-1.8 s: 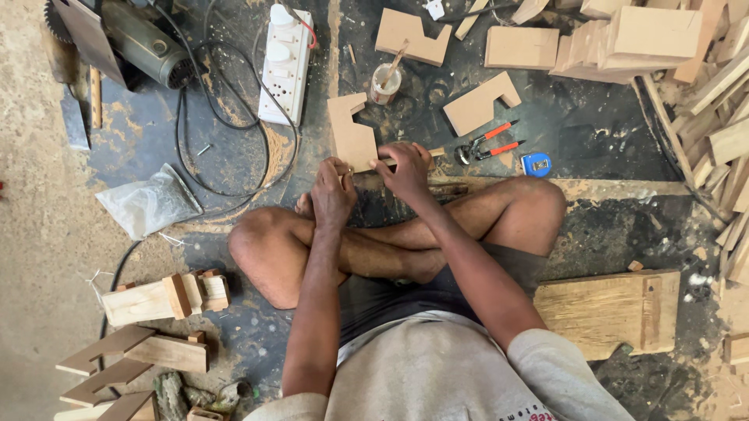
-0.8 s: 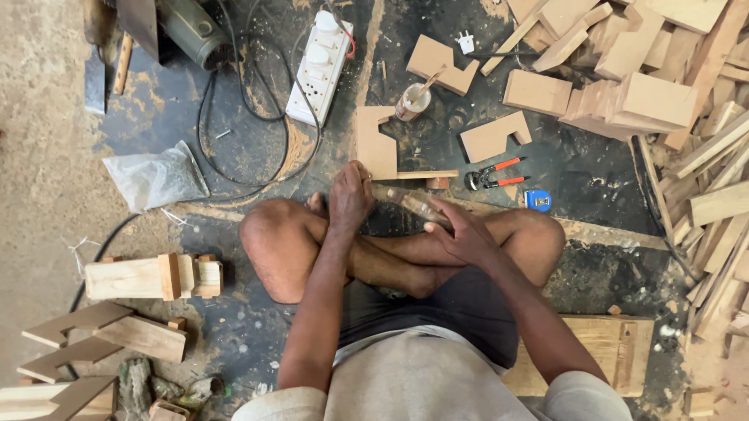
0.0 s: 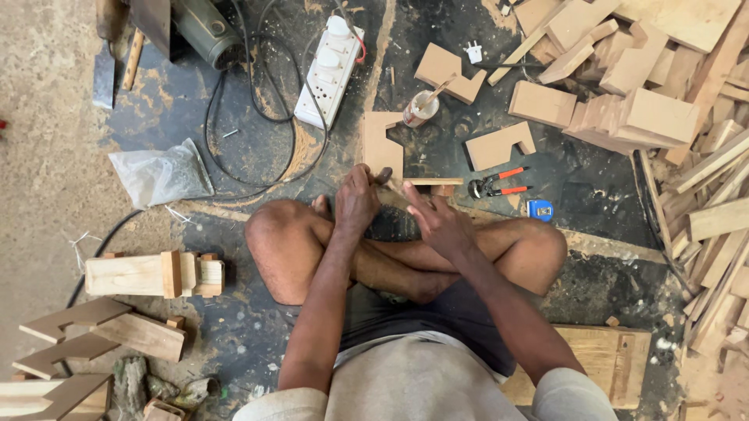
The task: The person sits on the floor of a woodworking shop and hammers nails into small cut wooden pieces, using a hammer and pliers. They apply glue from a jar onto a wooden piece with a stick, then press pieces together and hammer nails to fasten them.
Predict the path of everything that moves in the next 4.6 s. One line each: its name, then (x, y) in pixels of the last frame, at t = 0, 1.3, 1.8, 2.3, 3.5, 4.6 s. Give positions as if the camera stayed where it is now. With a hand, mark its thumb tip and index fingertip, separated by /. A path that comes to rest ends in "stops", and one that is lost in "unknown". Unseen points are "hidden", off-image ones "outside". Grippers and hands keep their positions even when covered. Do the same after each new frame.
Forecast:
wooden-handled hammer: (400, 193) (408, 190) (401, 195) (419, 176) (407, 153) (406, 153)
right hand: (412, 215)/(407, 187) (419, 209)/(418, 182) (420, 211)/(413, 186) (408, 201)/(432, 165) (391, 172)/(416, 136) (389, 172)/(415, 137)

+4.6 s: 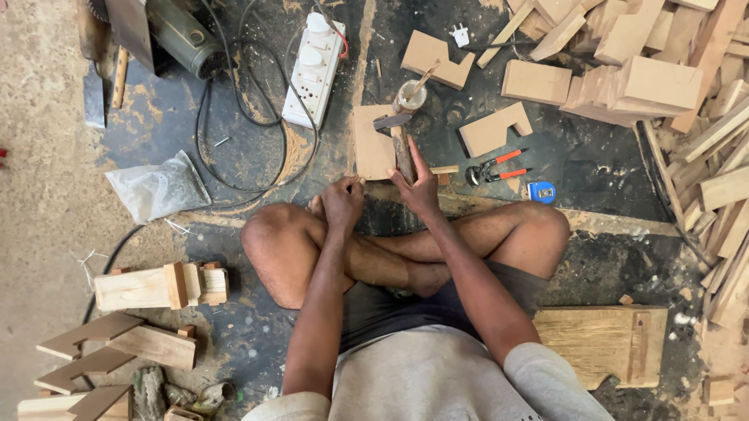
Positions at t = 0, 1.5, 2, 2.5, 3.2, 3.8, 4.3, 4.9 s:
wooden-handled hammer: (400, 145) (399, 146) (401, 176) (396, 183) (393, 185) (393, 188) (392, 185) (386, 190)
thin pale wooden board with block: (435, 171) (435, 171) (422, 171) stops
left hand: (361, 178)/(359, 175) (375, 164)/(366, 155) stops
right hand: (385, 166)/(408, 128) (382, 167)/(406, 128) (405, 195)/(413, 164) (407, 208)/(407, 178) (408, 212)/(405, 184) (409, 210)/(405, 184) (405, 211)/(402, 184) (404, 218)/(400, 190)

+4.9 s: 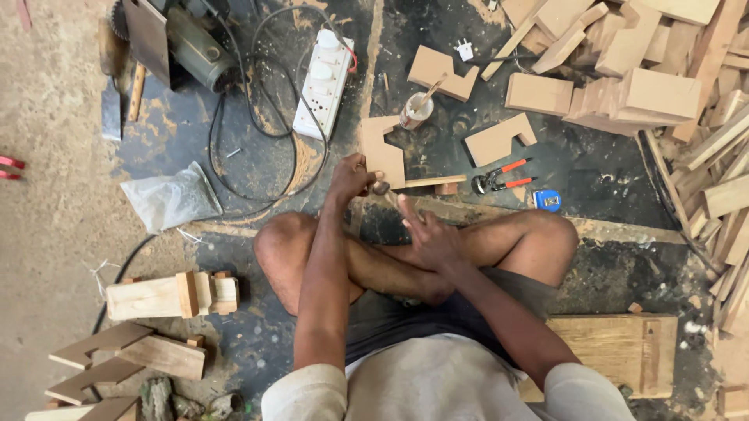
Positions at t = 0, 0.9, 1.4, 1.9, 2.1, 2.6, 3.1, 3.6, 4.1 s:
wooden-handled hammer: (393, 200) (408, 199) (395, 193) (389, 198) (392, 198) (388, 196) (388, 200) (407, 155) (402, 162)
thin pale wooden board with block: (425, 181) (425, 182) (426, 181) (424, 182) (423, 182) (424, 182) (423, 182) (440, 179) (438, 181)
left hand: (383, 172)/(374, 171) (383, 172)/(375, 171) (380, 166)/(373, 166) (381, 171)/(371, 172) (376, 171)/(370, 171) (377, 167)/(370, 168) (377, 171)/(371, 170) (377, 173)/(358, 147) (381, 194)/(377, 142)
right hand: (411, 227)/(407, 200) (414, 219)/(421, 195) (411, 222)/(406, 195) (407, 226)/(400, 199) (409, 223)/(404, 193) (408, 224)/(398, 197) (408, 224)/(400, 197) (393, 188)/(421, 144) (398, 192)/(416, 151)

